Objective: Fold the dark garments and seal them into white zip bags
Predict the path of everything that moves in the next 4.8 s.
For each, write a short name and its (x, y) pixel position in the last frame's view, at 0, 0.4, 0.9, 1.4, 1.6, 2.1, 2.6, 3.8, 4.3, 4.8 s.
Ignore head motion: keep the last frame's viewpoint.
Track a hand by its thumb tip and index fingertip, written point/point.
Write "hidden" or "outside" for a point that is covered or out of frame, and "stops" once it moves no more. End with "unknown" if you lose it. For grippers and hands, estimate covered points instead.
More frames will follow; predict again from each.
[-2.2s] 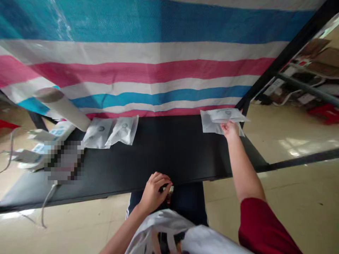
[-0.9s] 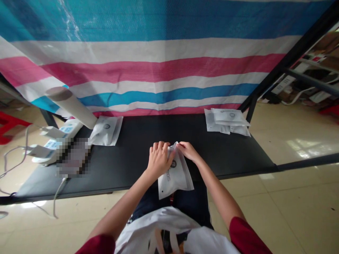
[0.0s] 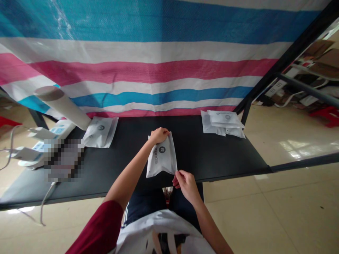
white zip bag: (162, 155) (163, 155) (163, 156) (165, 157) (175, 172) stops
dark brown garment: hidden hidden hidden (189, 149) (176, 152) (166, 150) (166, 144) (161, 151) stops
left hand: (169, 133)/(169, 136) (166, 149)/(163, 138) (164, 154)/(161, 141) (170, 155)/(168, 145) (159, 150)/(158, 140) (148, 157)/(149, 145) (148, 153)/(148, 153) (151, 158)/(149, 152) (149, 163)/(140, 146) (146, 158)/(140, 147)
right hand: (175, 171)/(174, 181) (180, 164)/(176, 162) (165, 156)/(168, 155) (194, 145)/(196, 152) (184, 142)/(189, 151) (185, 148)/(185, 151) (186, 146)/(184, 144) (185, 151)/(184, 148) (183, 160)/(185, 145) (186, 157)/(186, 147)

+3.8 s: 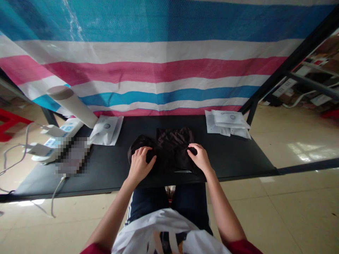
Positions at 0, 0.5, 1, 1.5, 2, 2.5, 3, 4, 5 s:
dark brown garment: (165, 150) (164, 149) (164, 151) (164, 151) (164, 151) (164, 151) (165, 151) (171, 156) (170, 151)
left hand: (155, 157)/(152, 151) (152, 161)/(144, 144) (149, 156)/(144, 145) (147, 155)/(143, 146) (132, 154)/(131, 147) (132, 153)/(128, 147) (132, 151)/(130, 152) (155, 194)/(161, 170) (149, 157)/(147, 153)
right hand: (188, 150)/(187, 147) (186, 159)/(188, 144) (189, 156)/(189, 146) unknown

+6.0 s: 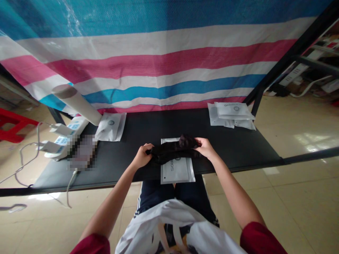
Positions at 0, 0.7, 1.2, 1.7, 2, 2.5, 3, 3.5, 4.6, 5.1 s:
white zip bag: (177, 162) (177, 162) (177, 162) (177, 162) (177, 162) (174, 154) (174, 153) (174, 153) (164, 156) (159, 154)
dark brown garment: (175, 150) (177, 152) (176, 153) (176, 155) (176, 155) (172, 151) (168, 155) (168, 144) (170, 140) (189, 150)
left hand: (152, 154)/(155, 155) (152, 157)/(158, 156) (154, 154)/(157, 156) (153, 165)/(156, 164) (156, 169)/(159, 165) (164, 179)/(171, 169) (166, 175)/(170, 162) (165, 150)/(161, 143) (168, 163)/(166, 153) (166, 149)/(161, 151)
right hand: (190, 148)/(190, 143) (192, 149)/(195, 150) (196, 148)/(197, 150) (200, 149)/(198, 153) (194, 150)/(196, 143) (189, 140)/(190, 134) (178, 172)/(174, 161) (167, 170)/(164, 154) (168, 141)/(168, 133) (188, 155)/(188, 145)

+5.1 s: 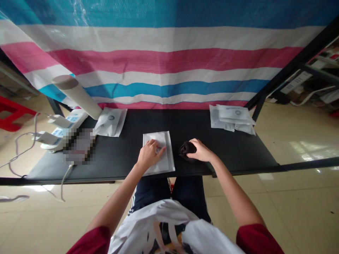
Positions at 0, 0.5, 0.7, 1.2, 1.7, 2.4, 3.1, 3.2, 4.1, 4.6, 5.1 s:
white zip bag: (158, 152) (157, 152) (159, 147) (165, 148) (164, 148) (164, 150) (167, 156) (166, 157) (249, 150) stops
white zip bag: (111, 122) (111, 122) (111, 122) (111, 122) (111, 122) (111, 122) (111, 122) (111, 122) (114, 123) (169, 160) (172, 161)
dark brown garment: (188, 150) (183, 152) (176, 151) hidden hidden hidden hidden hidden hidden hidden hidden
left hand: (165, 148)/(160, 149) (169, 155)/(169, 156) (166, 150)/(168, 152) (176, 151)/(176, 154) (184, 163)/(178, 154) (176, 166)/(177, 168) (183, 175)/(184, 174) (184, 178)/(182, 172) (120, 124)/(112, 116) (176, 171)/(170, 154) (177, 136)/(176, 138)
right hand: (187, 155)/(187, 146) (184, 150)/(179, 148) (177, 151)/(173, 147) (173, 141)/(171, 145) (180, 144)/(177, 142) (178, 163)/(185, 165) (174, 139)/(176, 137) (172, 152)/(174, 155) (256, 162)/(272, 162) (193, 149)/(192, 148) (178, 138)/(177, 140)

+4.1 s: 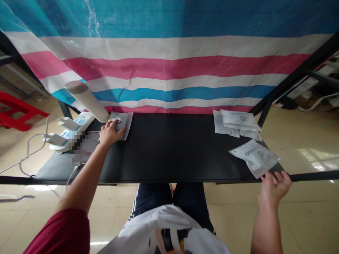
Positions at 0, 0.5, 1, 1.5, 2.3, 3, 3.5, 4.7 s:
white zip bag: (119, 126) (173, 165) (175, 167) (172, 158) (173, 157) (174, 157) (175, 165) (175, 165)
dark brown garment: hidden hidden hidden hidden hidden (198, 153) (181, 152) (175, 145)
left hand: (125, 128)/(118, 120) (179, 177)/(174, 159) (180, 140)/(180, 143) (178, 134)/(178, 137) (176, 155)/(170, 140) (181, 160)/(178, 145) (166, 151)/(161, 139) (155, 153)/(159, 140)
right hand: (263, 170)/(280, 171) (197, 155)/(196, 154) (181, 142)/(180, 145) (183, 161)/(181, 164) (177, 153)/(176, 154) (200, 150)/(198, 147) (196, 144)/(194, 153) (193, 151)/(195, 153)

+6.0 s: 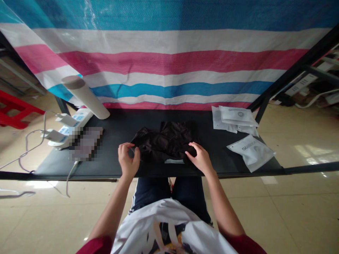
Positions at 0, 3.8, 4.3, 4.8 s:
dark brown garment: (166, 144) (171, 147) (178, 151) (180, 150)
left hand: (137, 148)/(134, 147) (133, 148)/(128, 148) (171, 140)/(169, 137) (159, 168)/(166, 157)

